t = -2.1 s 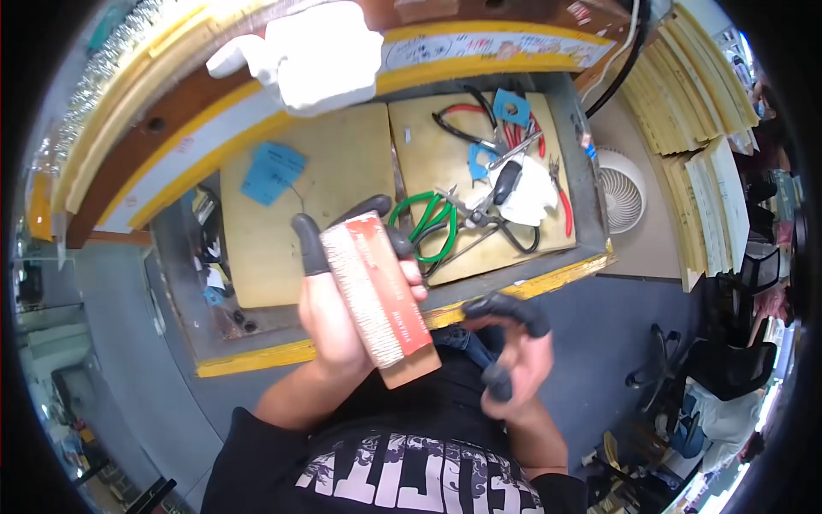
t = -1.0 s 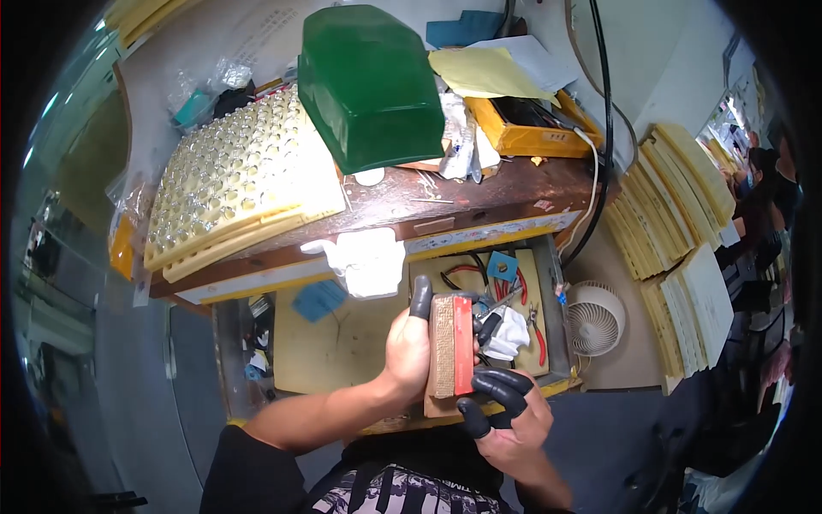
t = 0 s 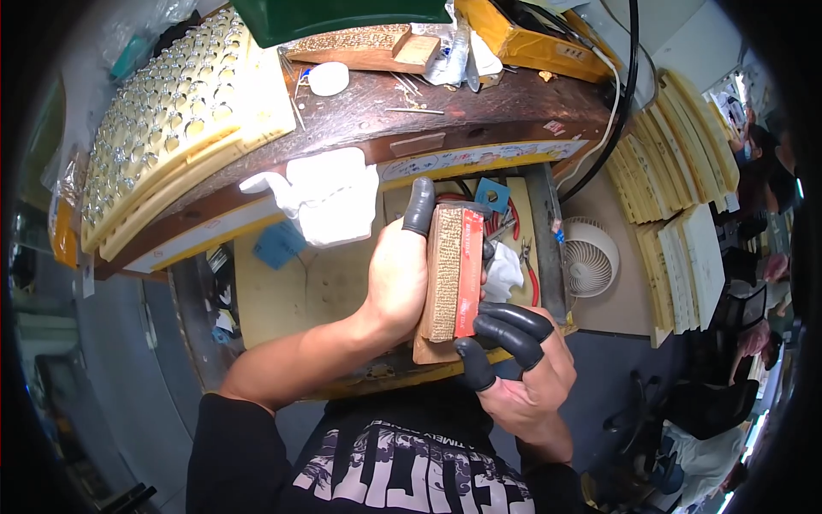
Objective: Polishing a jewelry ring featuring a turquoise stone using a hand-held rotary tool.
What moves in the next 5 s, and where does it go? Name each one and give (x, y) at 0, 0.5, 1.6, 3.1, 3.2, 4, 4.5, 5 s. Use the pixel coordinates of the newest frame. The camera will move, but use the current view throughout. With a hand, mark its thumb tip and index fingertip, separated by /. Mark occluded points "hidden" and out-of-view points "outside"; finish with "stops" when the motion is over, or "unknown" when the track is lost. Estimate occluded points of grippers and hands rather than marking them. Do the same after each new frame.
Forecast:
wooden block with gold pieces and red tape: (453, 280) (454, 280) (453, 280) (464, 319) (464, 319) (469, 319) (474, 322) (470, 312)
left hand: (409, 189)/(471, 225) (412, 189)/(468, 229) (418, 189)/(472, 239) (454, 238)/(494, 280) (454, 241)/(494, 281) (469, 243)/(493, 281) (475, 249)/(492, 293) (458, 231)/(489, 266)
right hand: (462, 344)/(481, 324) (462, 345)/(481, 324) (472, 333)/(481, 319) (504, 300)/(521, 284) (504, 300)/(521, 284) (505, 294)/(530, 277) (508, 295)/(535, 273) (495, 303)/(531, 283)

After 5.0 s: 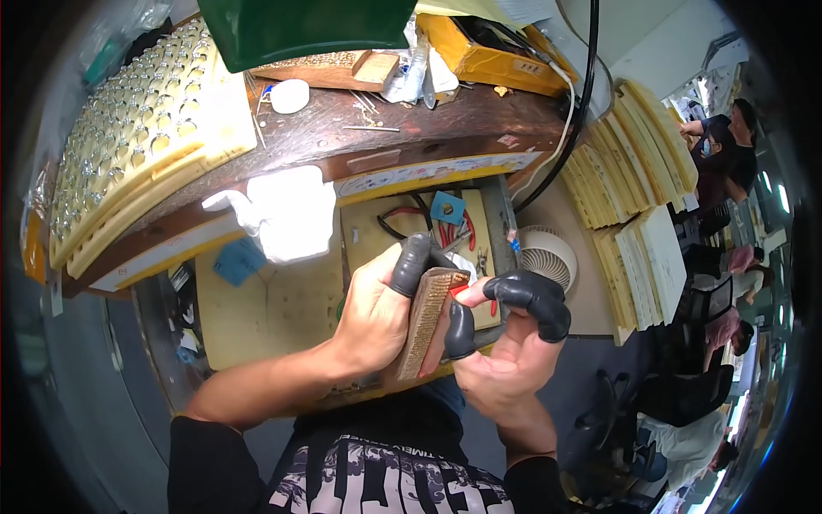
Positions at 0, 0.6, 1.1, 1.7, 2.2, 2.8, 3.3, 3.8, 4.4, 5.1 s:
wooden block with gold pieces and red tape: (429, 324) (399, 315) (367, 330) (331, 378) (284, 364) (243, 322) (240, 293) (231, 286) stops
left hand: (414, 245)/(446, 278) (392, 279)/(412, 277) (372, 353)/(378, 298) (329, 369)/(328, 320) (277, 342)/(281, 291) (235, 293)/(253, 260) (237, 264)/(257, 228) (219, 253)/(246, 214) (219, 248)/(250, 210) (220, 253)/(247, 206)
right hand: (453, 314)/(488, 292) (425, 296)/(452, 274) (389, 326)/(414, 310) (344, 372)/(370, 351) (319, 363)/(336, 346) (441, 267)/(465, 243) (472, 175)/(481, 150) (487, 183)/(488, 157) (506, 266)/(509, 259) (512, 227)/(519, 220)

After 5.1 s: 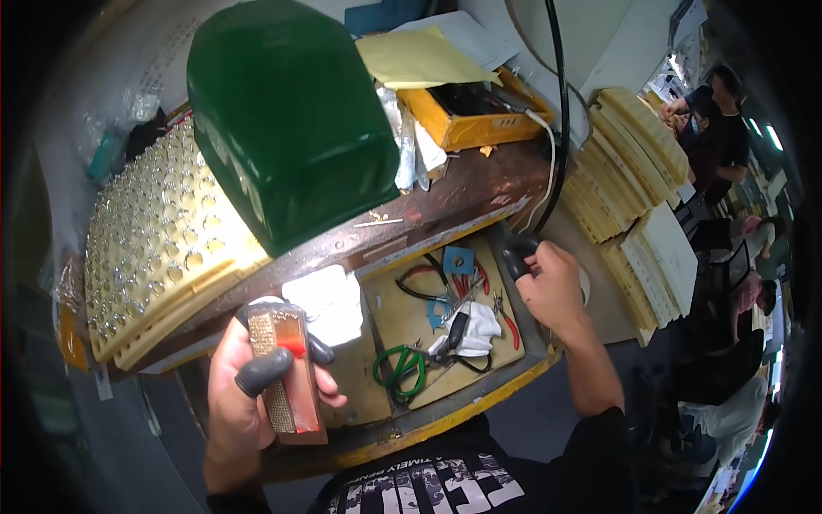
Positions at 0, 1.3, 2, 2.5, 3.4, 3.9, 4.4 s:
wooden block with gold pieces and red tape: (286, 374) (282, 364) (276, 368) (265, 369) (287, 374) (297, 369) (293, 365)
small black oval tool: (457, 330) (457, 330) (449, 314) hidden hidden hidden hidden
left hand: (271, 350)/(282, 300) (255, 344)/(273, 303) (241, 349)/(272, 300) (229, 349)/(258, 300) (283, 349)/(294, 307) (292, 343)/(305, 304) (288, 344)/(307, 311)
right hand: (518, 267)/(523, 259) (501, 263)/(512, 258) (474, 316)/(476, 309) (513, 321)/(510, 315) (519, 370)/(513, 360) (516, 308)/(506, 295) (462, 262)/(440, 234)

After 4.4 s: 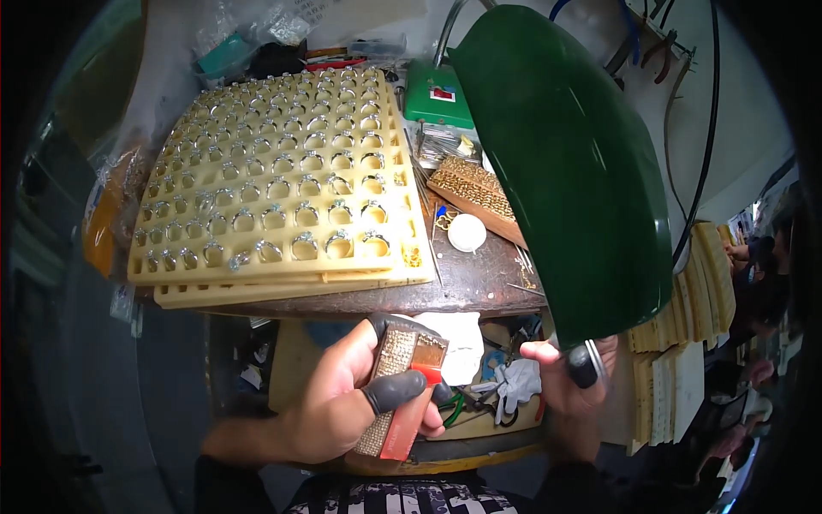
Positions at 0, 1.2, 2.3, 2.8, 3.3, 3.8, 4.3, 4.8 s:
metal tweezers: (593, 356) (545, 328) (536, 384) (530, 377) (531, 376) (534, 375) (561, 342) (548, 323)
right hand: (576, 352)/(566, 320) (508, 323)/(524, 302) (479, 386)/(493, 357) (474, 381)/(491, 351) (477, 383)/(484, 349) (478, 377)/(486, 345) (520, 343)/(540, 320) (503, 323)/(523, 297)

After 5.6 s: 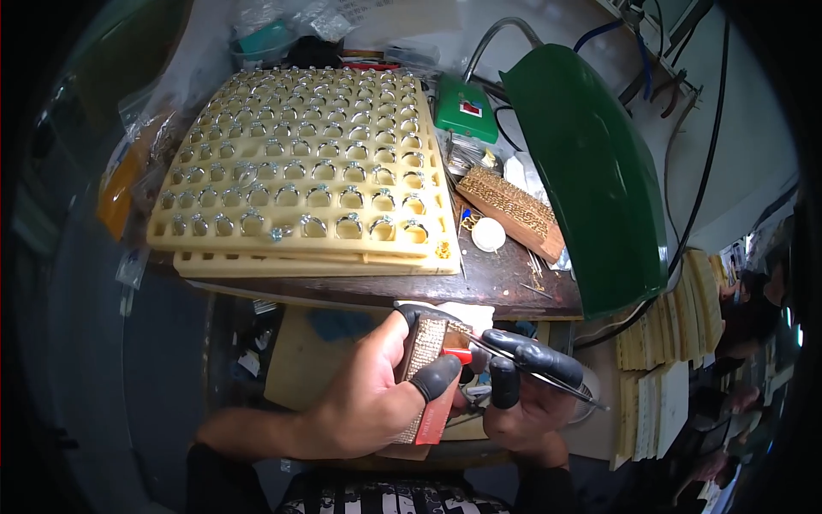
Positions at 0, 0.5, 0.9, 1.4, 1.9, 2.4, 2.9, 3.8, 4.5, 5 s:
wooden block with gold pieces and red tape: (429, 382) (429, 380) (428, 380) (428, 380) (429, 381) (428, 379) (450, 366) (426, 380) stops
metal tweezers: (533, 371) (532, 370) (532, 373) (531, 372) (524, 378) (528, 372) (559, 357) (557, 327) (555, 323) (516, 345)
right hand: (485, 375)/(508, 346) (486, 370)/(508, 346) (485, 372)/(514, 348) (481, 371)/(514, 348) (479, 371)/(499, 356) (485, 369)/(497, 350) (527, 353)/(549, 331) (526, 323)/(548, 303) (522, 320)/(542, 299) (498, 369)/(511, 350)

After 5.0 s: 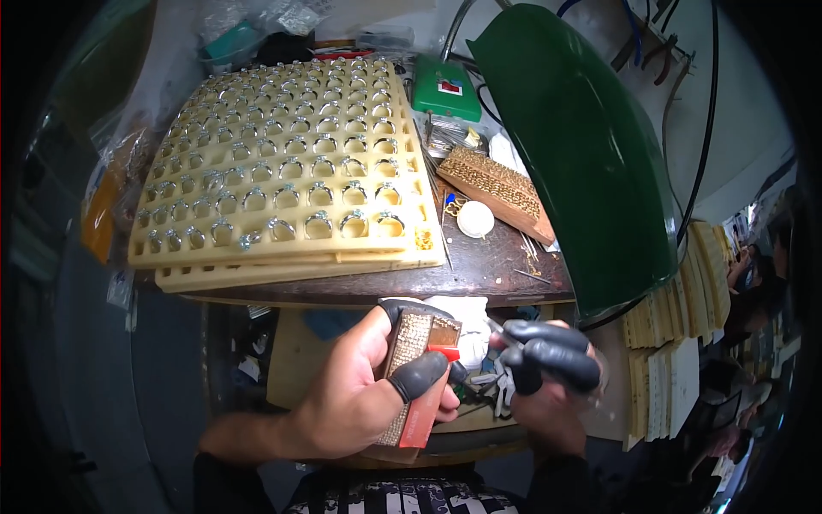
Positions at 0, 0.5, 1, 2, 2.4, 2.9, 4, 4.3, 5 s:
metal tweezers: (511, 337) (462, 362) (462, 358) (521, 377) (521, 376) (523, 377) (545, 318) (551, 311) (551, 310)
left hand: (436, 362)/(436, 327) (433, 369)/(442, 335) (434, 366)/(441, 334) (433, 371)/(439, 336) (436, 369)/(440, 335) (435, 370)/(440, 337) (437, 363)/(436, 343) (437, 370)/(440, 333) (439, 361)/(433, 351)
right hand: (494, 363)/(505, 343) (488, 393)/(476, 393) (481, 390)/(479, 393) (473, 377)/(489, 359) (475, 375)/(490, 360) (476, 376)/(492, 358) (505, 318)/(520, 297) (515, 310)/(531, 290) (515, 308)/(529, 286)

